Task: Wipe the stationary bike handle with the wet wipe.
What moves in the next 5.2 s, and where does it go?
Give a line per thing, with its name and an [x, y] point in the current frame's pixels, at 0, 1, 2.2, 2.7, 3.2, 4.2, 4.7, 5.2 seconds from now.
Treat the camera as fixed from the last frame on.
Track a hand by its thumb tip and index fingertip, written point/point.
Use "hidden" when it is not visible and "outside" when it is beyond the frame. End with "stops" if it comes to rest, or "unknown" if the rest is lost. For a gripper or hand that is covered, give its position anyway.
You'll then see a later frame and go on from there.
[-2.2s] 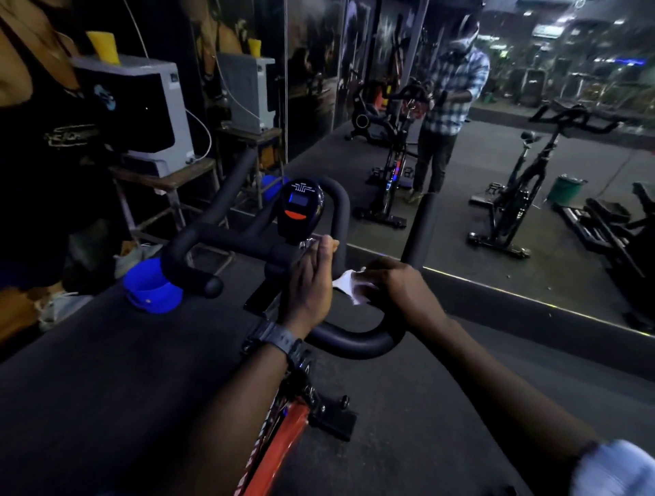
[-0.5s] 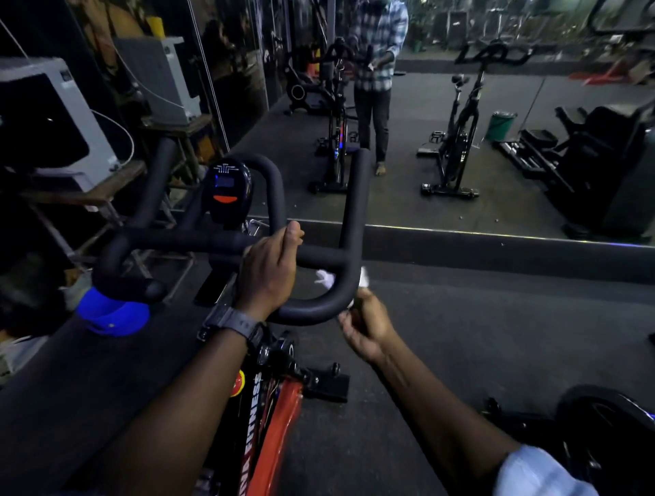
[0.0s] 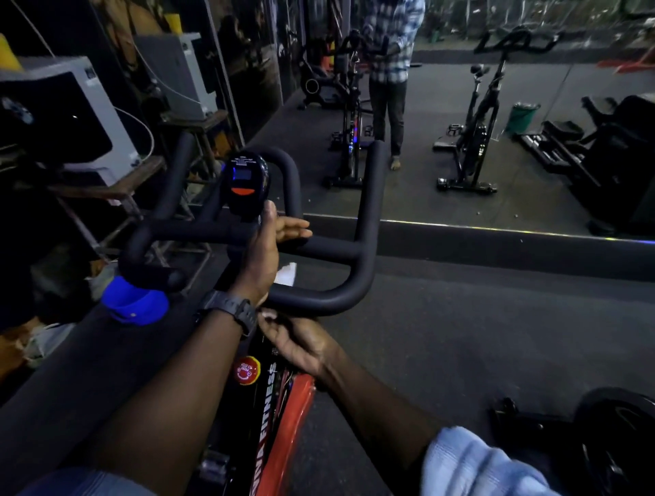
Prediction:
white wet wipe: [286, 275] [336, 257] [357, 231] [385, 237] [371, 167] [375, 138] [390, 160] [391, 164]
left hand: [267, 203]/[310, 228] [329, 195]/[350, 216] [343, 183]/[349, 180] [353, 182]/[361, 185] [339, 152]/[356, 160] [341, 154]/[356, 154] [342, 154]/[360, 153] [337, 156]/[364, 159]
right hand: [271, 310]/[264, 303] [342, 270]/[332, 267] [380, 261]/[351, 238] [375, 230]/[365, 229] [382, 153]/[380, 157] [382, 136]/[382, 142] [387, 151]/[369, 167] [392, 154]/[370, 161]

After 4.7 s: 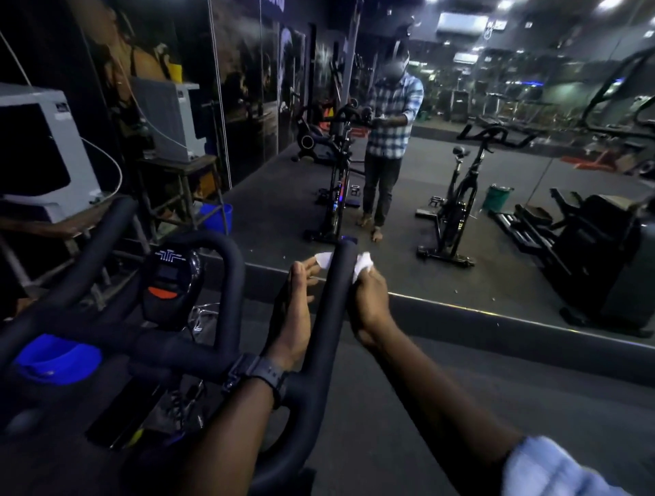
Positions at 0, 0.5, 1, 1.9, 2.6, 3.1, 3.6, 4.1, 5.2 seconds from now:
white wet wipe: [358, 264] [358, 270] [360, 267] [343, 343] outside [316, 469] [312, 316] hidden hidden
left hand: [295, 262]/[322, 256] [291, 260]/[325, 265] [289, 264]/[324, 265] [298, 266]/[333, 270] [310, 302]/[328, 310] [297, 338]/[316, 342] [298, 319]/[316, 339] [186, 331]/[201, 329] [104, 341]/[137, 332]
right hand: [355, 254]/[333, 267] [360, 259]/[334, 262] [347, 261]/[334, 267] [331, 345]/[313, 350] outside [297, 465]/[294, 454] [316, 321]/[322, 322] [185, 365]/[187, 357] [190, 387]/[193, 371]

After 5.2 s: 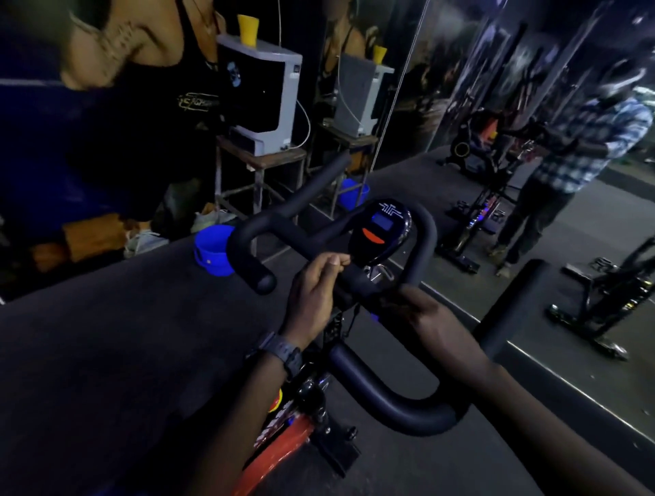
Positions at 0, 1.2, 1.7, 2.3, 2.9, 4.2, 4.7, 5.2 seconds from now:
white wet wipe: hidden hidden hidden hidden [379, 273] [449, 223] [415, 211] [403, 195]
left hand: [335, 254]/[350, 258] [298, 185]/[320, 215] [326, 217]/[331, 239] [325, 237]/[329, 234] [362, 240]/[359, 230] [368, 169]/[380, 202] [376, 171]/[392, 196] [387, 171]/[400, 196]
right hand: [380, 318]/[377, 307] [307, 238]/[306, 231] [331, 278]/[332, 280] [358, 301]/[357, 303] [393, 279]/[400, 280] [451, 240]/[448, 238] [431, 223]/[424, 212] [425, 195]/[426, 193]

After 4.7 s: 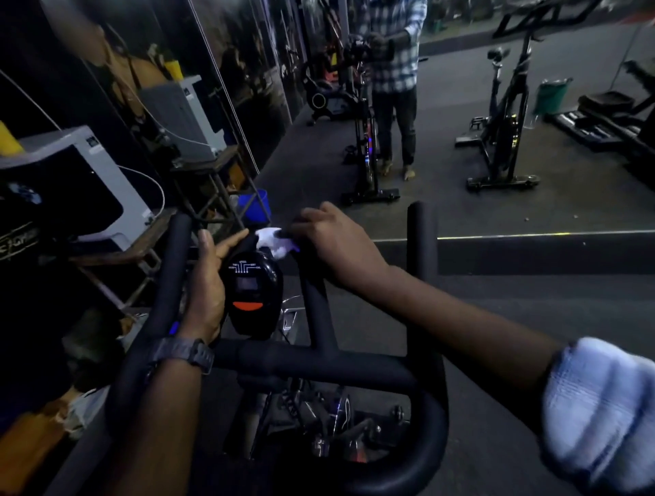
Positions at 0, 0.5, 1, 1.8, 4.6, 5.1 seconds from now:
white wet wipe: [273, 241] [257, 227] [219, 243] [248, 237] hidden [307, 232]
left hand: [204, 230]/[249, 233] [207, 233]/[252, 232] [189, 208]/[241, 240] [200, 228]/[242, 235] unknown
right hand: [295, 244]/[284, 235] [276, 212]/[278, 207] [233, 248]/[231, 245] [260, 246]/[257, 233] unknown

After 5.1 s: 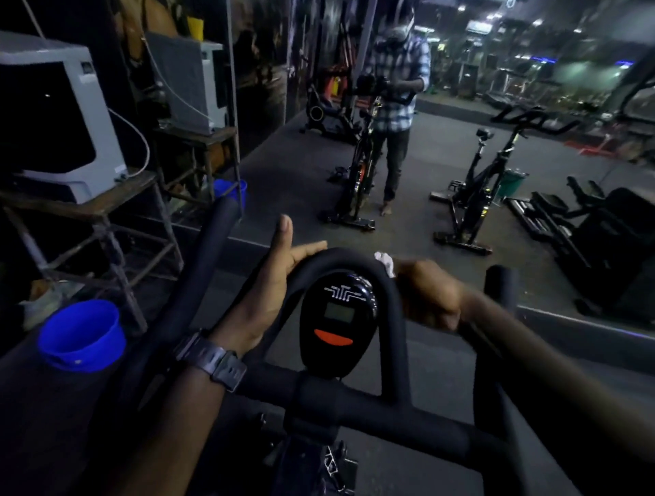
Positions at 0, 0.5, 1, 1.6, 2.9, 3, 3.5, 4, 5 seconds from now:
white wet wipe: [385, 263] [385, 294] [410, 342] [427, 400] [201, 370] [199, 378] [147, 399] [154, 318] [160, 302]
left hand: [289, 223]/[333, 247] [298, 210]/[352, 247] [295, 215]/[350, 246] [300, 229]/[341, 247] [89, 343]/[169, 314] [72, 349]/[162, 320] [40, 324]/[131, 295] [49, 319]/[128, 296] [97, 272]/[152, 266]
right hand: [381, 279]/[365, 291] [382, 295]/[358, 301] [401, 346]/[379, 336] [426, 408]/[423, 414] [195, 345]/[194, 331] [201, 367]/[201, 344] [147, 379]/[152, 382] [165, 306]/[179, 293] [167, 290]/[173, 281]

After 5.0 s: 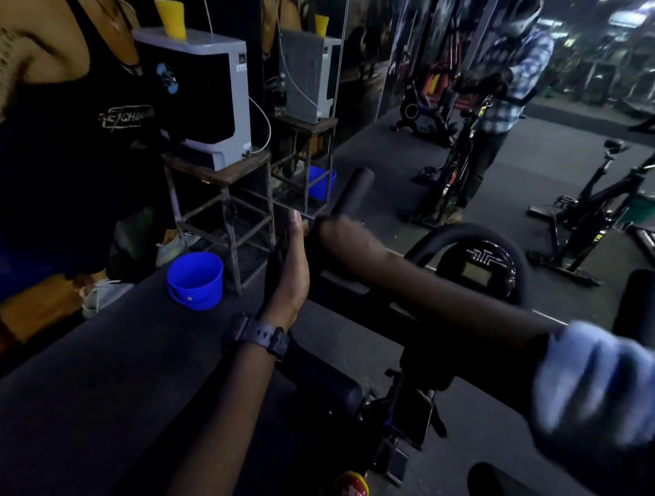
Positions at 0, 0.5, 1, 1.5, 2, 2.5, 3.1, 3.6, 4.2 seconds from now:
white wet wipe: [311, 244] [315, 238] [316, 233] [320, 267] [318, 232] [350, 195] [373, 187] [336, 261] [376, 155]
left hand: [291, 206]/[307, 215] [289, 212]/[313, 219] [306, 217]/[308, 222] [292, 214]/[324, 227] [293, 217]/[325, 230] [295, 215]/[323, 232] [292, 217]/[329, 238] [296, 215]/[329, 238] [295, 213]/[329, 232]
right hand: [321, 234]/[322, 229] [312, 265]/[311, 257] [317, 242]/[325, 233] [310, 266]/[309, 257] [319, 239]/[322, 240] [354, 205]/[353, 199] [371, 184]/[364, 187] [335, 247]/[323, 247] [380, 149]/[375, 158]

